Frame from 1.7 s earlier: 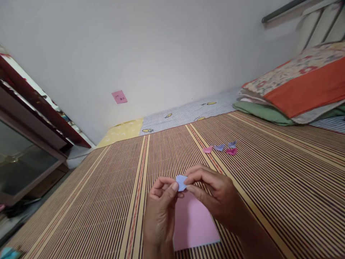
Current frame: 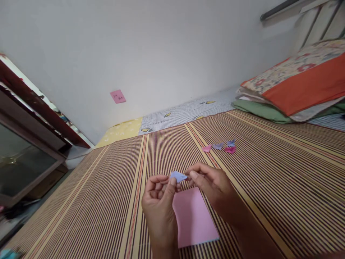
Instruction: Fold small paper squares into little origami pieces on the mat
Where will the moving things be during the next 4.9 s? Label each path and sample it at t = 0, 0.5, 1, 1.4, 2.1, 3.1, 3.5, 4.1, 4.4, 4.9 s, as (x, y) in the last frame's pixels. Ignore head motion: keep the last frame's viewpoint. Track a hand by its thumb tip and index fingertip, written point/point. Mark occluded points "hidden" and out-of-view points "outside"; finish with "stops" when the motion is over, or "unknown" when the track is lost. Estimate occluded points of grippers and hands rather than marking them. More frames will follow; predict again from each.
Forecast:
light blue folded origami paper: (178, 177) (179, 178) (181, 176) (180, 175) (182, 173) (183, 175) (183, 174) (184, 179) (186, 183) (187, 182)
left hand: (175, 178)/(166, 179) (177, 179)/(168, 180) (180, 178)/(179, 177) (180, 179)/(182, 188) (179, 176)/(183, 185) (179, 178)/(183, 189) (179, 176)/(181, 186) (181, 178)/(180, 177) (183, 179)/(183, 180) (182, 179)/(182, 181)
right hand: (189, 172)/(184, 178) (183, 177)/(182, 185) (185, 176)/(185, 188) (184, 174)/(184, 186) (186, 172)/(188, 185) (183, 177)/(185, 186) (188, 176)/(186, 178) (190, 176)/(189, 180) (190, 179)/(191, 183) (191, 176)/(193, 183)

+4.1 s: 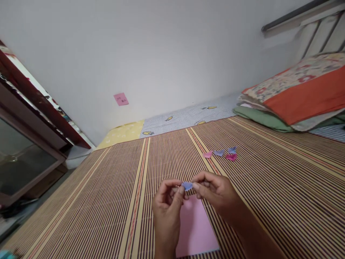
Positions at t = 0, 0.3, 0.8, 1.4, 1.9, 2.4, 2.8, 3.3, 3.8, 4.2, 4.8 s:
left hand: (184, 185)/(183, 185) (185, 187)/(186, 188) (185, 187)/(185, 189) (180, 185)/(180, 187) (179, 184)/(177, 187) (176, 185)/(175, 188) (178, 185)/(176, 189) (183, 182)/(185, 181) (180, 184)/(183, 179) (182, 185)/(184, 179) (179, 184)/(184, 177)
right hand: (193, 184)/(192, 188) (193, 186)/(193, 191) (194, 184)/(196, 191) (199, 181)/(198, 187) (201, 183)/(198, 181) (205, 182)/(202, 186) (203, 183)/(202, 188) (201, 183)/(197, 189) (201, 183)/(196, 189) (196, 191)/(190, 190) (191, 193)/(187, 193)

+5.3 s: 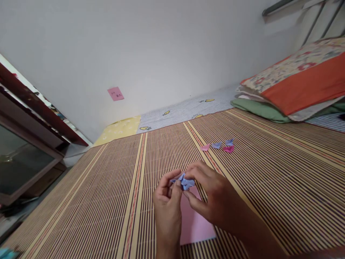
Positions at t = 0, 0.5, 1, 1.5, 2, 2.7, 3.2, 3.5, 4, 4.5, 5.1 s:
light blue folded origami paper: (184, 182) (183, 180) (184, 182) (183, 182) (182, 180) (180, 179) (185, 179) (184, 181) (182, 184) (181, 184) (174, 182)
left hand: (181, 179)/(179, 172) (181, 180)/(180, 174) (181, 178)/(183, 176) (179, 177)/(180, 178) (177, 176)/(175, 176) (176, 175)/(171, 177) (181, 176)/(175, 175) (181, 178)/(176, 171) (184, 181)/(178, 181) (182, 183)/(173, 176) (174, 182)/(167, 178)
right hand: (190, 189)/(186, 185) (191, 184)/(186, 186) (192, 182)/(189, 189) (189, 182)/(186, 188) (193, 182)/(187, 179) (192, 185)/(187, 183) (195, 174)/(192, 176) (191, 179)/(186, 180) (191, 180)/(186, 176) (190, 185)/(184, 183) (186, 186)/(176, 179)

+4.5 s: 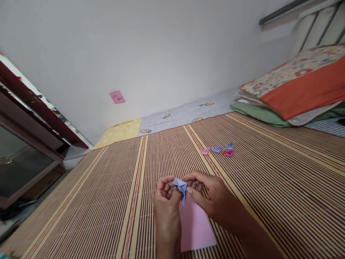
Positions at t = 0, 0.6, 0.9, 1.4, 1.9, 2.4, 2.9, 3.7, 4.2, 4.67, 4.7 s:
light blue folded origami paper: (181, 188) (174, 186) (174, 185) (176, 185) (187, 180) (187, 180) (186, 177) (182, 177) (182, 181) (179, 184) (178, 183)
left hand: (182, 187)/(173, 180) (175, 186)/(167, 182) (177, 187)/(167, 179) (180, 185)/(172, 180) (188, 184)/(181, 173) (185, 182)/(185, 175) (183, 182)/(182, 175) (177, 180)/(178, 175) (177, 177)/(176, 176) (174, 179)/(173, 178) (175, 179)/(172, 177)
right hand: (190, 189)/(184, 187) (186, 191)/(176, 182) (190, 186)/(182, 186) (184, 189)/(175, 182) (192, 182)/(184, 179) (190, 179)/(184, 170) (188, 177)/(184, 167) (183, 178)/(179, 170) (189, 174)/(184, 173) (186, 178)/(181, 182) (185, 179)/(180, 182)

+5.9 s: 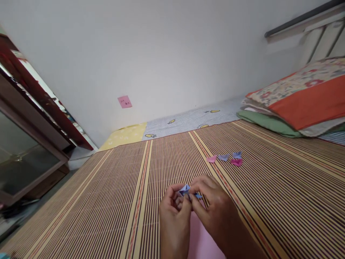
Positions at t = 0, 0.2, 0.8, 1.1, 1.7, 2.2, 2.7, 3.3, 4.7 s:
light blue folded origami paper: (187, 191) (185, 191) (182, 193) (185, 195) (190, 197) (192, 196) (189, 194) (186, 193) (186, 195)
left hand: (191, 193)/(187, 189) (191, 194)/(186, 187) (184, 198)/(182, 186) (190, 198)/(190, 190) (193, 200)/(192, 188) (193, 197)/(190, 188) (192, 194)/(188, 188) (188, 193)/(186, 187) (182, 187)/(182, 181)
right hand: (194, 192)/(191, 198) (195, 192)/(191, 199) (197, 198)/(188, 199) (196, 194)/(191, 202) (199, 196)/(195, 202) (200, 193)/(197, 198) (197, 192)/(189, 196) (195, 190)/(188, 194) (199, 193)/(193, 193)

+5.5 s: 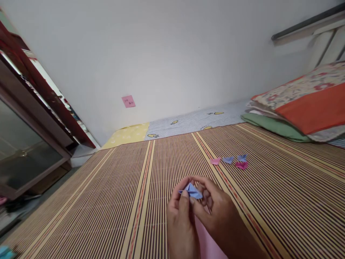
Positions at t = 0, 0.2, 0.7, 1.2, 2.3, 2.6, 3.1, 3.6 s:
light blue folded origami paper: (192, 191) (198, 189) (196, 194) (195, 197) (195, 200) stops
left hand: (185, 187)/(187, 178) (192, 190)/(191, 181) (190, 188)/(193, 185) (196, 195)/(194, 196) (194, 195)/(193, 202) (194, 197)/(192, 202) (197, 193)/(195, 201) (195, 197)/(192, 201)
right hand: (194, 196)/(190, 180) (200, 189)/(193, 177) (195, 191)/(193, 181) (194, 195)/(192, 185) (196, 197)/(191, 190) (197, 197)/(192, 192) (196, 193)/(194, 199) (200, 194)/(197, 199)

